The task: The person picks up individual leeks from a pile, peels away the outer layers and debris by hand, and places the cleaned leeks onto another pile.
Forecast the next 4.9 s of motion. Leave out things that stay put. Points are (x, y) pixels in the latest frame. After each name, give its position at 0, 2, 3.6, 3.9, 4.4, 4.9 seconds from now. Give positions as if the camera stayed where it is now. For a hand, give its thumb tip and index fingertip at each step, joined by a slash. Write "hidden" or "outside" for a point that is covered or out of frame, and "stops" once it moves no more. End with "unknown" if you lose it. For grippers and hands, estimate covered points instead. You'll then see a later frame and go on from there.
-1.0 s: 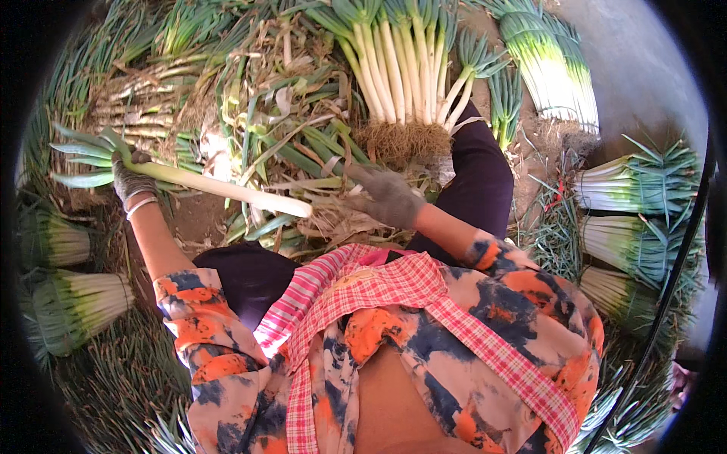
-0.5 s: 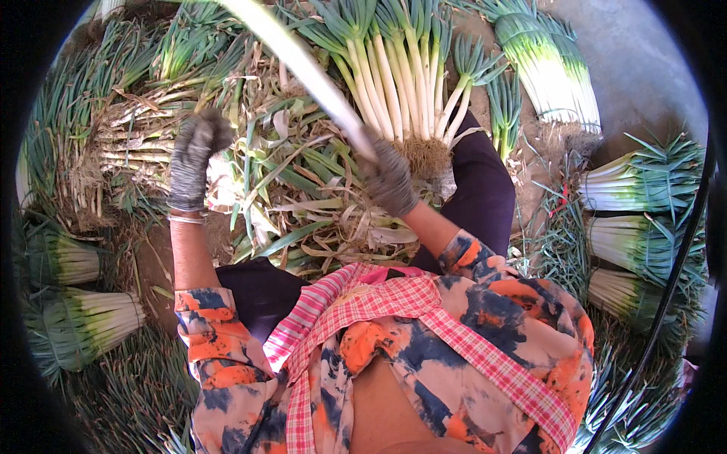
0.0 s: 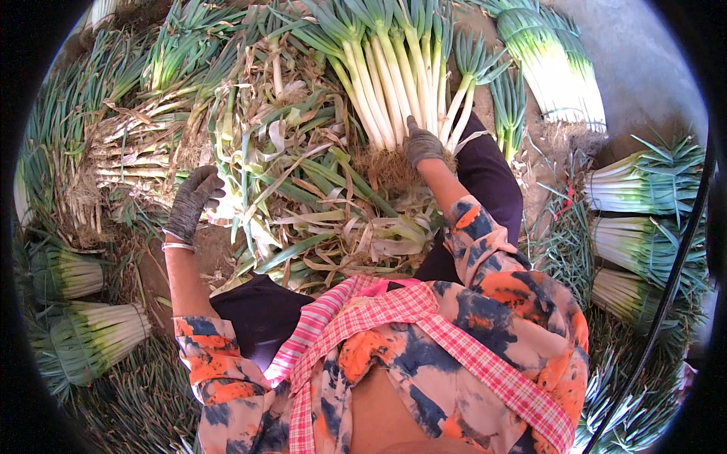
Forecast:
long leek with fanned green leaves: hidden (256, 156) (217, 146) (211, 175) (240, 155) (225, 174)
left hand: (213, 177)/(216, 171) (277, 198)/(268, 188) (336, 246)/(337, 235) (152, 177)/(167, 175) (183, 170)/(196, 159) (151, 174)/(167, 149)
right hand: (406, 139)/(411, 120) (340, 229)/(336, 217) (306, 183)/(306, 175) (324, 198)/(317, 186) (245, 147)/(253, 144) (298, 170)/(302, 164)

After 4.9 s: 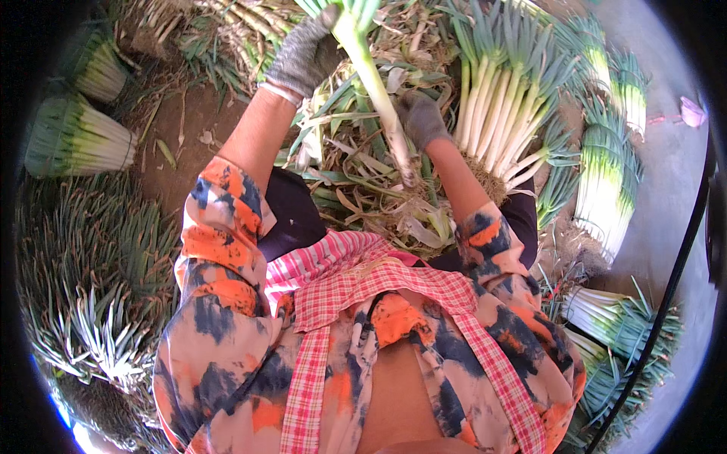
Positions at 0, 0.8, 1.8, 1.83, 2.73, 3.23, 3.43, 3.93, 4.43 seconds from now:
long leek with fanned green leaves: (366, 68) (300, 76) (293, 59) (292, 63) (257, 66) (478, 34) (500, 85) (496, 98) (496, 98)
left hand: (331, 5)/(354, 4) (242, 8)/(250, 11) (210, 15)/(233, 13) (208, 16)/(231, 15) (207, 17)/(238, 8) (383, 51)/(381, 54) (381, 66)/(378, 65) (359, 94)/(357, 93) (321, 31)/(313, 33)
right hand: (400, 117)/(403, 116) (333, 129)/(328, 107) (415, 136)/(412, 130) (419, 136)/(419, 129) (382, 129)/(410, 76) (464, 127)/(495, 108) (479, 133)/(499, 124) (475, 137)/(491, 129) (474, 139)/(491, 131)

